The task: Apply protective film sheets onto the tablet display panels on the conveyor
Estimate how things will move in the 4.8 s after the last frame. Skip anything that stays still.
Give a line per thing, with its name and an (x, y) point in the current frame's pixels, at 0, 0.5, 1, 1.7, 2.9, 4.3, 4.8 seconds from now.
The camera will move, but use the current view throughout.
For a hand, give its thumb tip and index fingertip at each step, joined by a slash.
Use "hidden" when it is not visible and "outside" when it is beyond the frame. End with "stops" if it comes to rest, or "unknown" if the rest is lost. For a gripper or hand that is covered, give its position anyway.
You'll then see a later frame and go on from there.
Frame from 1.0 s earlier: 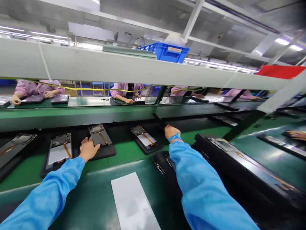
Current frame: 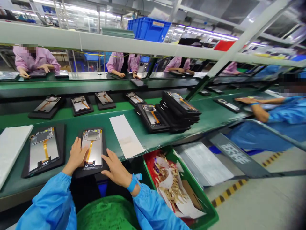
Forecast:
tablet panel on black foam tray: (92, 150) (89, 141) stops
small translucent tape piece: hidden hidden (132, 138) (115, 141) (89, 137) hidden hidden
left hand: (85, 146)/(81, 138) (122, 152)/(126, 145) (123, 156)/(127, 148) (114, 161)/(119, 153) (84, 149)/(91, 141) outside outside
right hand: (100, 176)/(101, 157) (133, 140)/(131, 137) (133, 141)/(130, 138) (116, 139)/(116, 140) (91, 138)/(91, 139) unknown

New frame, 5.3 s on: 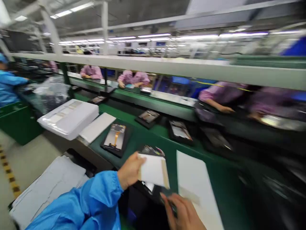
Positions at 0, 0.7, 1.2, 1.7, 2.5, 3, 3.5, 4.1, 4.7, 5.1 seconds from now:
flat silver battery with wires: (153, 170) (161, 199) (159, 191) (163, 188) (165, 193) (172, 194) (171, 200) (171, 208) (122, 164) (127, 164)
tan adhesive backing strip: (165, 173) (173, 189) (179, 201) (181, 199) outside hidden hidden hidden hidden hidden
tan adhesive backing strip: hidden hidden (153, 187) (155, 186) (156, 192) (167, 194) (186, 210) hidden hidden hidden
left hand: (148, 159)/(144, 158) (173, 191)/(173, 183) (169, 183)/(169, 175) (171, 181)/(170, 172) (171, 185)/(172, 178) (176, 183)/(177, 179) unknown

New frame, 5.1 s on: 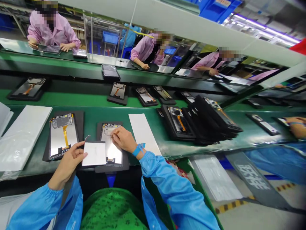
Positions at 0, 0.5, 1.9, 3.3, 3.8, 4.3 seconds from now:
tablet panel on black foam tray: (112, 146) (112, 146) (112, 146) (105, 95) (118, 96) (118, 96)
tablet panel on black foam tray: (146, 96) (146, 96) (146, 96) hidden (177, 94) (177, 94)
tablet panel on black foam tray: (164, 95) (164, 95) (164, 95) (164, 95) (190, 88) (185, 87)
tablet panel on black foam tray: (118, 93) (118, 93) (118, 93) (118, 93) (149, 90) (149, 90)
flat silver battery with wires: (94, 153) (112, 148) (113, 148) (109, 93) (124, 96) (124, 96)
left hand: (89, 152)/(86, 142) (106, 148)/(103, 139) (104, 147)/(104, 139) (115, 92)/(111, 91) (132, 95)/(127, 95) (133, 96)/(129, 95)
right hand: (114, 135)/(112, 136) (122, 154)/(120, 147) (121, 159)/(118, 150) unknown

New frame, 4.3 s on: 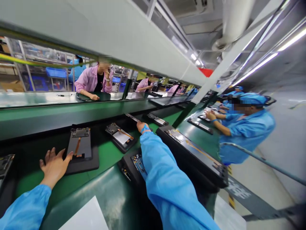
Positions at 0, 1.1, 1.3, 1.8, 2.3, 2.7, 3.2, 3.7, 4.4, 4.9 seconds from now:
tablet panel on black foam tray: (134, 119) (144, 166) (149, 180) (155, 181) (152, 182) stops
tablet panel on black foam tray: (81, 148) (90, 164) (90, 164) (90, 164) (94, 148) outside hidden hidden hidden hidden
left hand: (70, 151)/(64, 150) (139, 170)/(126, 155) (140, 169)/(121, 157) (135, 167)/(120, 156) (89, 147)/(84, 144) outside unknown
right hand: (136, 125)/(138, 122) (154, 219)/(154, 191) (219, 212)/(205, 180) (223, 195)/(209, 169) (98, 156)/(103, 151) outside unknown

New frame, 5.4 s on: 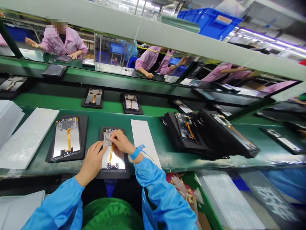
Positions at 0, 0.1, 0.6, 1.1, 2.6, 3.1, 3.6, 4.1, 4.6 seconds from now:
flat silver battery with wires: hidden hidden hidden hidden outside outside outside (131, 166) (142, 173)
tan adhesive backing strip: hidden hidden hidden hidden hidden hidden hidden (144, 165) (156, 176)
tan adhesive backing strip: hidden hidden hidden hidden hidden hidden hidden (121, 164) (135, 171)
left hand: (100, 154)/(107, 147) (100, 153)/(108, 146) (102, 151)/(110, 143) (104, 149)/(111, 141) (99, 139)/(100, 135) outside outside (137, 169)/(134, 156) (151, 180)/(144, 158)

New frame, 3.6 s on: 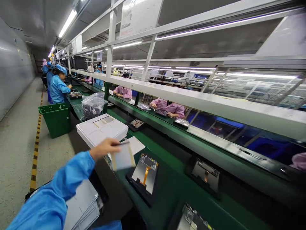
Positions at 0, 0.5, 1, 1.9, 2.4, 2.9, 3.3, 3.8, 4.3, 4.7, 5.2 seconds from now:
flat silver battery with wires: (122, 156) outside outside outside outside outside outside outside (162, 223) outside outside
left hand: (121, 149)/(122, 148) outside outside outside outside outside outside outside (167, 216)/(156, 195) outside/(172, 210) outside/(183, 221)

